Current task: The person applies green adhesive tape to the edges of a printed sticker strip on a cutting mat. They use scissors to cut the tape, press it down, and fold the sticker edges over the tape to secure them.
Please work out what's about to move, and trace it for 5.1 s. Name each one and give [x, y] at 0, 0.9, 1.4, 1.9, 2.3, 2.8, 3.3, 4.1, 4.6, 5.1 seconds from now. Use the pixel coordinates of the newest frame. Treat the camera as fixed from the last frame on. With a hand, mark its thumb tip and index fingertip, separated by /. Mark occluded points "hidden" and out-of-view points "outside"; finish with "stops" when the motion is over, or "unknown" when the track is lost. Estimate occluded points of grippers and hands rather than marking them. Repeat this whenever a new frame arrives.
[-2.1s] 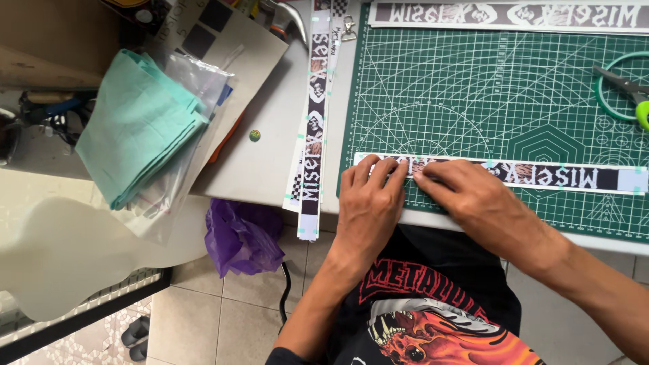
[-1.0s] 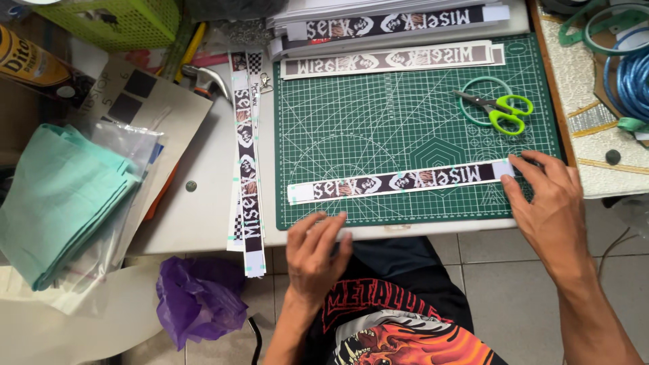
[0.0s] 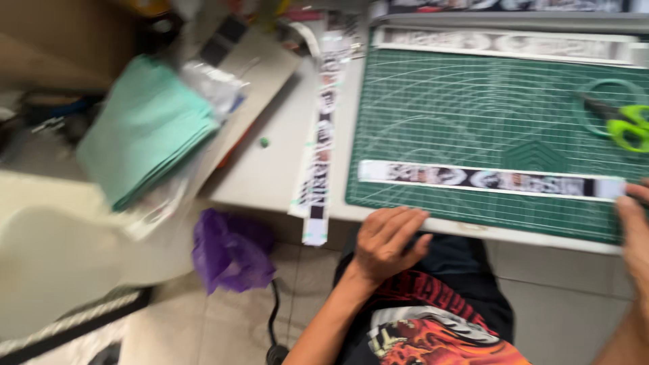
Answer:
printed sticker strip with white back: [490, 179] [490, 179] [490, 179] [490, 179] [496, 181] [505, 179] [530, 203] [480, 161] stops
left hand: [428, 231]/[424, 213] [432, 228]/[431, 211] [434, 228]/[434, 214] [438, 229]/[438, 216] [438, 229]/[438, 214] [439, 229]/[438, 215] [481, 294]/[476, 278] [523, 305]/[509, 283] [590, 209]/[595, 181] [630, 213]/[632, 176]
right hand: [621, 199]/[628, 188] [634, 201]/[639, 192] [615, 202]/[624, 187] [541, 207]/[543, 170] [537, 201]/[536, 176] [548, 191]/[546, 181] [559, 209]/[553, 203] [573, 137]/[579, 119] outside outside

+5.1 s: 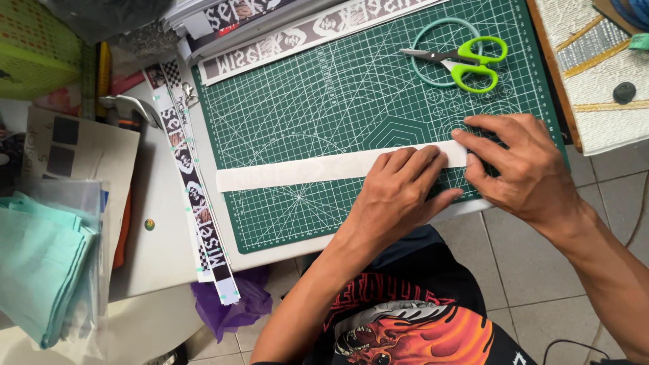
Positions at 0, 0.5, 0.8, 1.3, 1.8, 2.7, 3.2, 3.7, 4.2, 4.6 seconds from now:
printed sticker strip with white back: [343, 166] [347, 166] [346, 166] [352, 162] [349, 162] [347, 164] [346, 165] [347, 162] [346, 159] [342, 148]
left hand: [457, 194]/[442, 156] [467, 205]/[450, 151] [466, 203]/[448, 151] [469, 199]/[449, 149] [466, 198]/[444, 150] [460, 205]/[438, 160] [462, 211]/[440, 164] [444, 193]/[436, 163] [436, 187]/[427, 158] [420, 171]/[414, 143]
right hand: [472, 154]/[458, 134] [480, 155]/[470, 141] [483, 151]/[470, 128] [481, 148]/[465, 133] [481, 147]/[467, 124] [490, 170]/[459, 147] [497, 191]/[469, 176] [466, 174]/[470, 163] [457, 159]/[463, 150] [442, 145]/[449, 119]

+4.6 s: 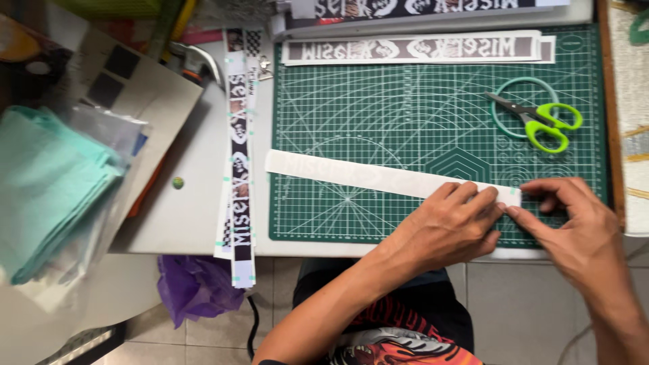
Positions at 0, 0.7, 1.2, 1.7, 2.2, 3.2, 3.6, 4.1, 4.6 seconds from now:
printed sticker strip with white back: [393, 180] [389, 179] [377, 195] [372, 199] [367, 195] [371, 194] [366, 203] [370, 201] [365, 198]
left hand: [495, 233]/[496, 204] [487, 235]/[485, 206] [426, 211]/[438, 187] [416, 257]/[415, 204] [413, 258]/[410, 204] [415, 253]/[411, 200] [411, 259]/[411, 212] [410, 255]/[410, 217] [404, 249]/[406, 216]
right hand: [514, 211]/[529, 189] [507, 225]/[507, 211] [521, 233]/[518, 223] [451, 214]/[438, 188] [443, 212]/[431, 193] [447, 226]/[430, 199] [467, 238]/[446, 209] [444, 255]/[432, 235] [426, 228]/[431, 218]

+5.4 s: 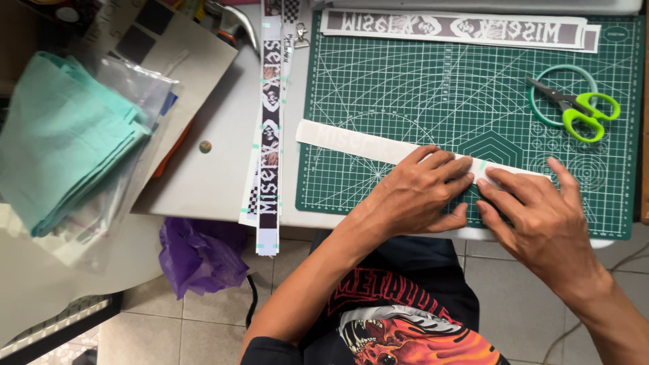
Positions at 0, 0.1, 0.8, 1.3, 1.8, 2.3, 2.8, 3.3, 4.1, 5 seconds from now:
printed sticker strip with white back: [426, 158] [425, 163] [432, 170] [432, 178] [428, 174] [428, 175] [432, 174] [428, 178] [425, 175] [429, 179]
left hand: [462, 209]/[464, 176] [461, 209]/[463, 177] [409, 201]/[405, 169] [416, 229]/[414, 173] [415, 227]/[411, 171] [416, 226]/[411, 172] [415, 222]/[409, 172] [413, 225]/[414, 175] [408, 220]/[413, 176] [385, 202]/[397, 163]
right hand: [484, 206]/[483, 184] [479, 213]/[483, 188] [506, 222]/[507, 194] [448, 189]/[440, 160] [438, 185]/[429, 163] [443, 176]/[430, 154] [442, 202]/[419, 169] [453, 221]/[433, 194] [424, 188]/[431, 182] [431, 217]/[428, 192]

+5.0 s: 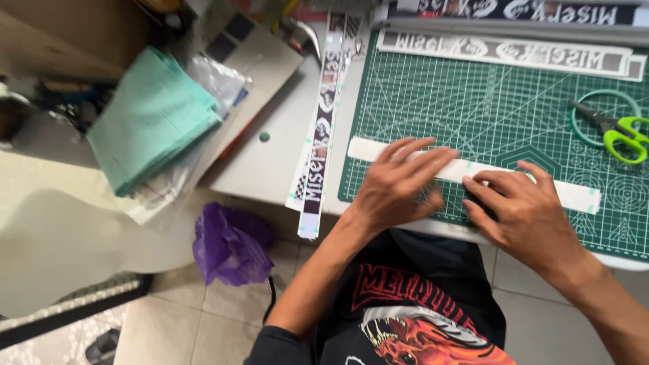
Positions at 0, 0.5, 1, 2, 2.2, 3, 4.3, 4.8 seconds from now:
printed sticker strip with white back: [472, 172] [502, 191] [514, 195] [510, 192] [510, 192] [509, 196] [500, 192] [498, 207]
left hand: [430, 186]/[445, 150] [400, 195]/[405, 168] [446, 219]/[436, 187] [441, 218]/[434, 188] [441, 217]/[434, 188] [431, 217]/[436, 195] [429, 220]/[429, 192] [393, 219]/[382, 194]
right hand: [470, 208]/[470, 184] [526, 224]/[535, 191] [467, 203]/[457, 177] [464, 195]/[446, 166] [464, 200]/[443, 171] [465, 234]/[450, 208] [439, 197]/[449, 173] [439, 209]/[446, 180]

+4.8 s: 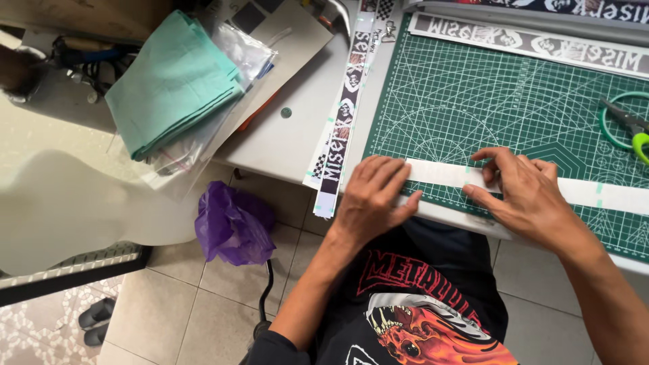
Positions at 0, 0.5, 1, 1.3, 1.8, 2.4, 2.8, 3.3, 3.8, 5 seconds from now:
printed sticker strip with white back: [532, 187] [486, 174] [475, 174] [474, 172] [475, 171] [479, 174] [479, 173] [476, 172] [478, 169] [523, 189]
left hand: [419, 194]/[411, 167] [407, 190]/[395, 159] [400, 188]/[390, 157] [400, 187]/[390, 157] [400, 185]/[390, 154] [387, 182]/[393, 158] [386, 185]/[393, 160] [387, 185]/[391, 164] [387, 183]/[390, 161] [397, 194]/[401, 169]
right hand: [466, 188]/[475, 160] [420, 168]/[409, 145] [412, 168]/[399, 149] [410, 163]/[398, 140] [419, 165]/[392, 137] [438, 192]/[413, 164] [420, 199]/[402, 178] [399, 180]/[404, 173] [398, 170]/[405, 156] [481, 206]/[492, 184]

